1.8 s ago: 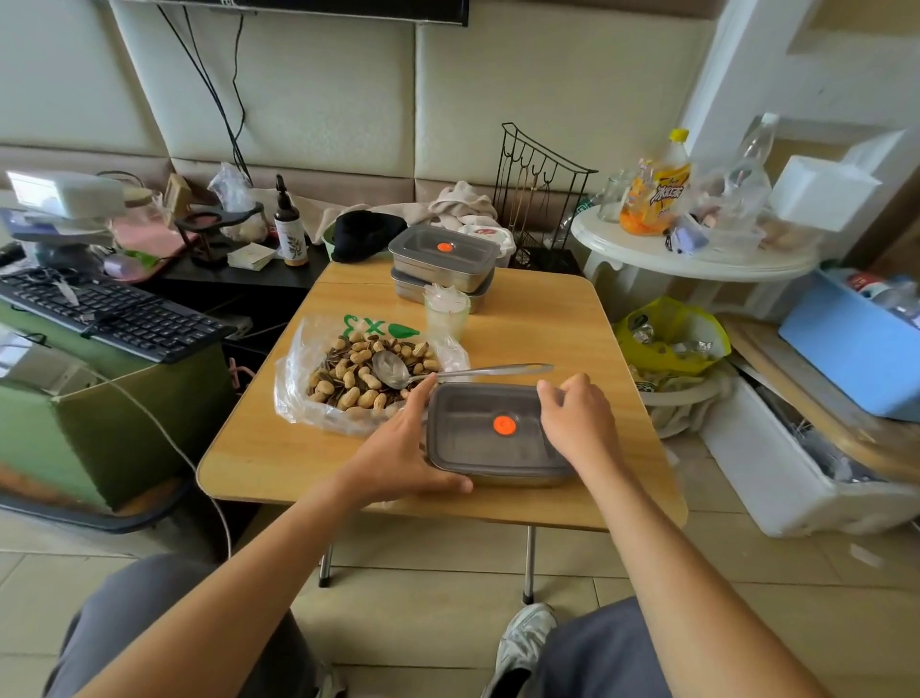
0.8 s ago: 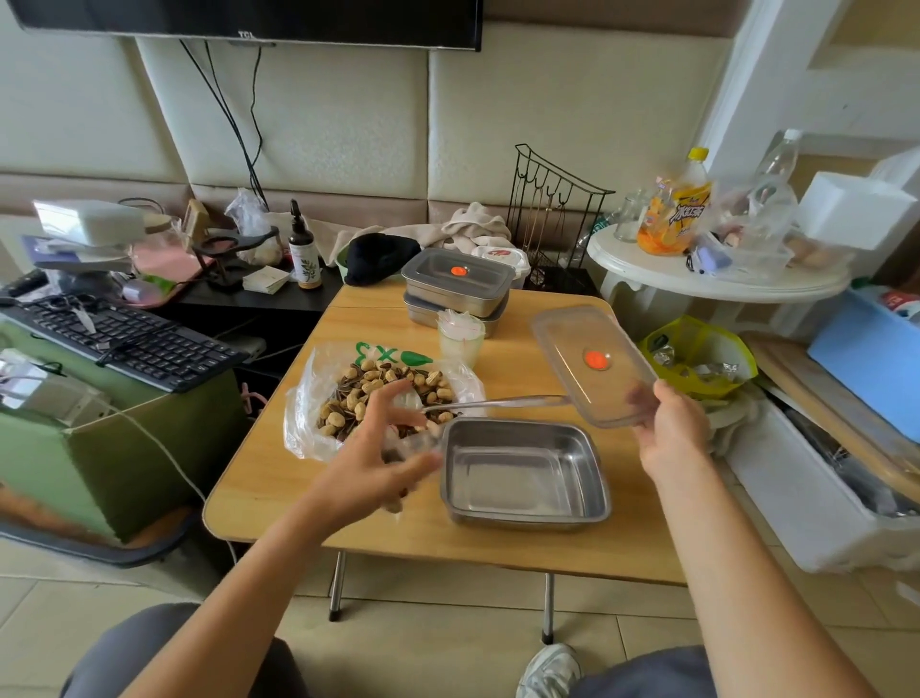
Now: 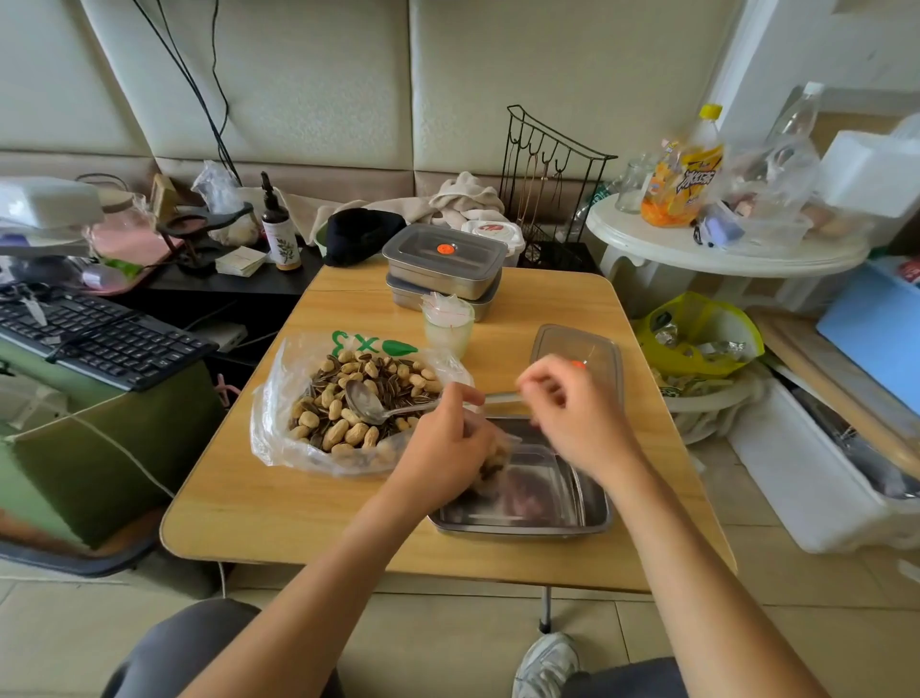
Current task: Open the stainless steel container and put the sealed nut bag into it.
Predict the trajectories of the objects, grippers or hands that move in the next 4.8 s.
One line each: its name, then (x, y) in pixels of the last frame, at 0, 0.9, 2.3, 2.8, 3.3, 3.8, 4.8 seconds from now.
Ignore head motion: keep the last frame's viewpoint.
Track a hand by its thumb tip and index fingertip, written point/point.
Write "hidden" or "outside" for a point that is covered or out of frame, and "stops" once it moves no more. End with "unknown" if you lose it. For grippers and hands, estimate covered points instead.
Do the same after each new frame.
small clear nut bag: (492, 463) (468, 457) (460, 470) stops
long metal spoon: (431, 406) (431, 406) (422, 381) (415, 382) (402, 374) stops
small clear nut bag: hidden hidden hidden (453, 305) (414, 323) (378, 373) (354, 371)
left hand: (479, 419)/(482, 399) (432, 447)/(445, 424) (389, 338)/(402, 331) (446, 297)/(447, 294) (399, 313)/(408, 312) (355, 366)/(358, 363) (356, 362)/(365, 366)
right hand: (527, 382)/(518, 386) (459, 462)/(457, 427) (477, 380)/(482, 383) (473, 369)/(483, 376) (418, 320)/(419, 309) (383, 336)/(370, 366) (353, 354)/(357, 365)

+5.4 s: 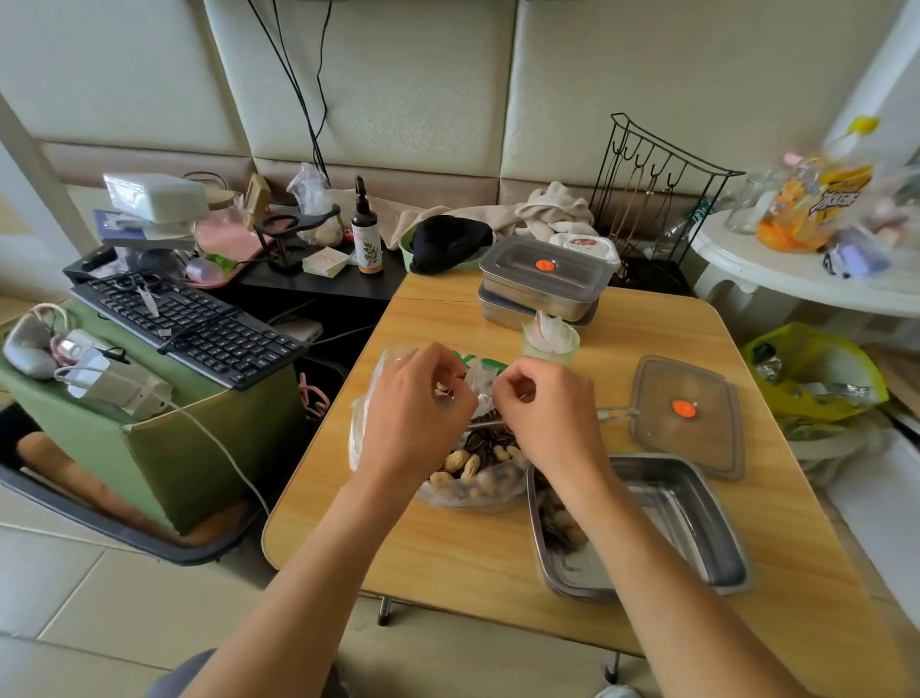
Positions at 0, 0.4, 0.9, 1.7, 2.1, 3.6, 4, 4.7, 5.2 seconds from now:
long metal spoon: (496, 423) (496, 423) (496, 423) (546, 406) (540, 381) (559, 353) (551, 336) (514, 330) (512, 328)
small clear nut bag: (482, 389) (482, 404) (466, 398) (421, 405) (402, 390) (442, 395) (458, 386) (448, 377) (458, 369)
left hand: (461, 385)/(463, 374) (512, 423)/(482, 376) (493, 409)/(467, 394) (443, 413)/(421, 399) (422, 398)/(406, 384) (451, 397)/(427, 371) (476, 401)/(439, 387) (485, 385)/(447, 377) (490, 377)/(450, 364)
right hand: (502, 379)/(496, 391) (497, 385)/(493, 385) (476, 392)/(457, 385) (623, 378)/(622, 359) (576, 351)/(561, 352) (612, 319)/(579, 339) (579, 298)/(555, 331) (532, 306)/(517, 322) (540, 302)/(527, 319)

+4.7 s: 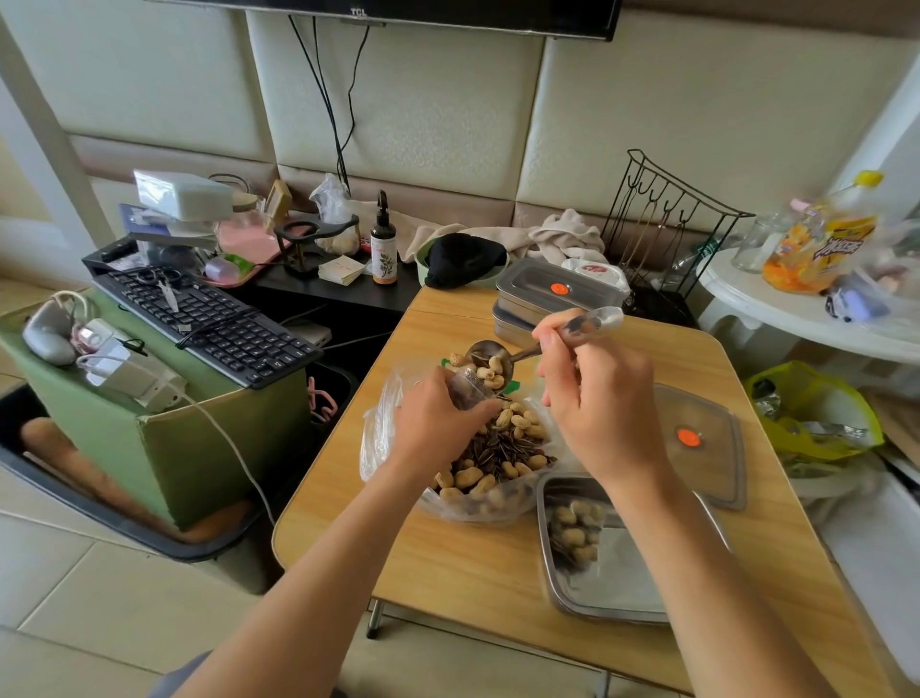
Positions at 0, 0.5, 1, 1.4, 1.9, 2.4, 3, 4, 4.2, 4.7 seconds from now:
long metal spoon: (538, 350) (538, 347) (537, 348) (538, 359) (580, 339) (518, 387) (508, 392) (603, 368) (603, 366) (545, 342)
small clear nut bag: (464, 390) (474, 383) (471, 388) (471, 395) (472, 388) (406, 379) (408, 383) (470, 404) (478, 402) (489, 392)
left hand: (500, 400)/(462, 390) (505, 393)/(466, 378) (509, 390)/(467, 379) (517, 399)/(476, 386) (504, 393)/(473, 379) (434, 367)/(420, 361) (433, 361)/(426, 368) (495, 410)/(458, 389) (505, 411)/(464, 390) (519, 391)/(476, 386)
right hand: (559, 328)/(542, 342) (568, 325)/(552, 340) (563, 329)/(548, 337) (566, 334)/(556, 355) (616, 325)/(591, 349) (524, 362)/(520, 376) (519, 363)/(509, 391) (650, 338)/(619, 351) (645, 332)/(614, 352) (562, 308)/(552, 330)

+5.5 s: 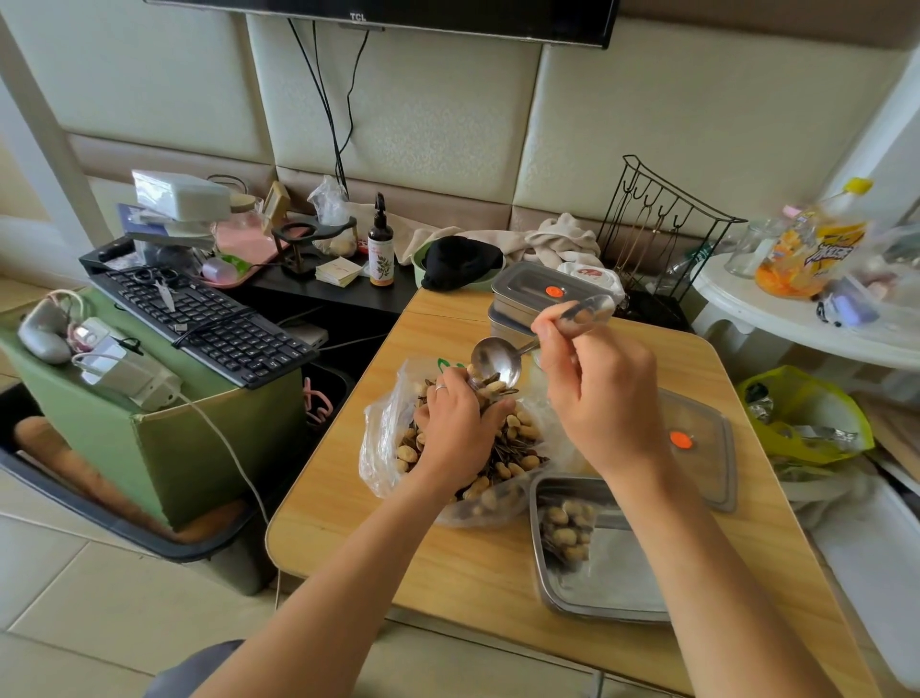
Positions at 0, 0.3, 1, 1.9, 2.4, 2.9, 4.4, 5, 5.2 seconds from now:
long metal spoon: (533, 344) (536, 346) (548, 339) (545, 415) (651, 416) stops
small clear nut bag: (482, 396) (474, 392) (469, 382) (469, 397) (491, 418) (485, 421) (502, 421) (494, 428) (492, 429)
left hand: (508, 393)/(471, 383) (502, 391)/(469, 375) (495, 386)/(467, 371) (494, 399)/(463, 368) (526, 424)/(488, 363) (502, 430)/(470, 366) (512, 395)/(513, 403) (501, 399)/(512, 405) (500, 400)/(510, 405)
right hand: (558, 316)/(549, 330) (562, 319)/(547, 332) (568, 327)/(554, 344) (585, 393)/(569, 423) (523, 391)/(523, 406) (511, 400)/(483, 401) (528, 392)/(531, 409) (521, 401)/(517, 402) (519, 406)/(515, 403)

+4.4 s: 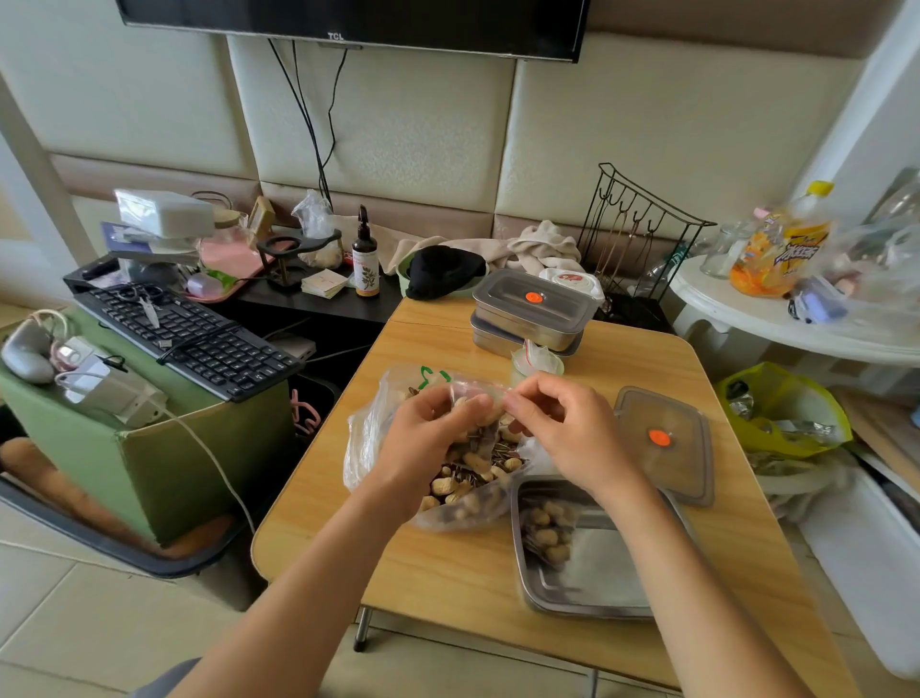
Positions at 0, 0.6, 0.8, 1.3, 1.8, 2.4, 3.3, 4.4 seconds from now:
left hand: (488, 400)/(491, 407) (478, 403)/(489, 409) (478, 405)/(487, 410) (479, 404)/(489, 408) (482, 403)/(490, 406) (480, 404)/(490, 406) (464, 393)/(471, 403) (483, 406)/(488, 410)

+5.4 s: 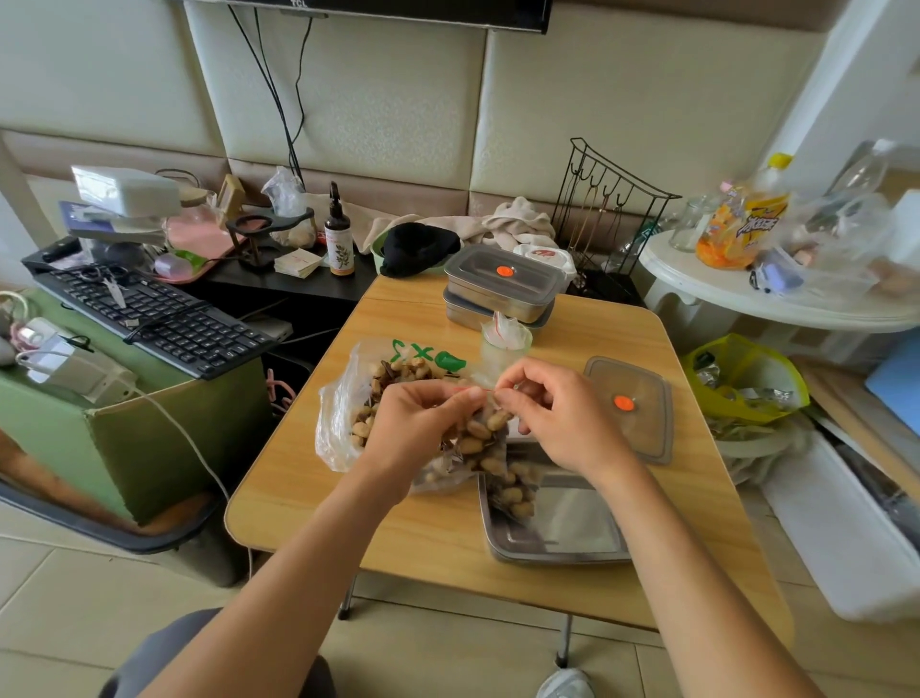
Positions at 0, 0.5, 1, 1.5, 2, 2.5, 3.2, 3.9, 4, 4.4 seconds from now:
small clear nut bag: (482, 435) (567, 491) (552, 484) stops
small empty clear bag: hidden hidden hidden hidden (509, 332) (499, 333) (464, 319) (457, 350) (455, 354) (444, 366)
left hand: (479, 393)/(480, 406) (560, 507)/(557, 458) (566, 506)/(540, 451) (522, 508)/(531, 458) (504, 434)/(501, 417) (434, 401)/(446, 403) (451, 343)/(446, 335) (442, 367)/(439, 363) (436, 373)/(440, 361) (429, 376)/(434, 364)
right hand: (498, 390)/(501, 398) (591, 454)/(589, 465) (558, 486)/(564, 451) (561, 510)/(554, 446) (553, 373)/(548, 386) (497, 351)/(503, 350) (488, 322)/(474, 339) (472, 361)/(460, 370) (480, 357)/(469, 367) (466, 362)/(457, 373)

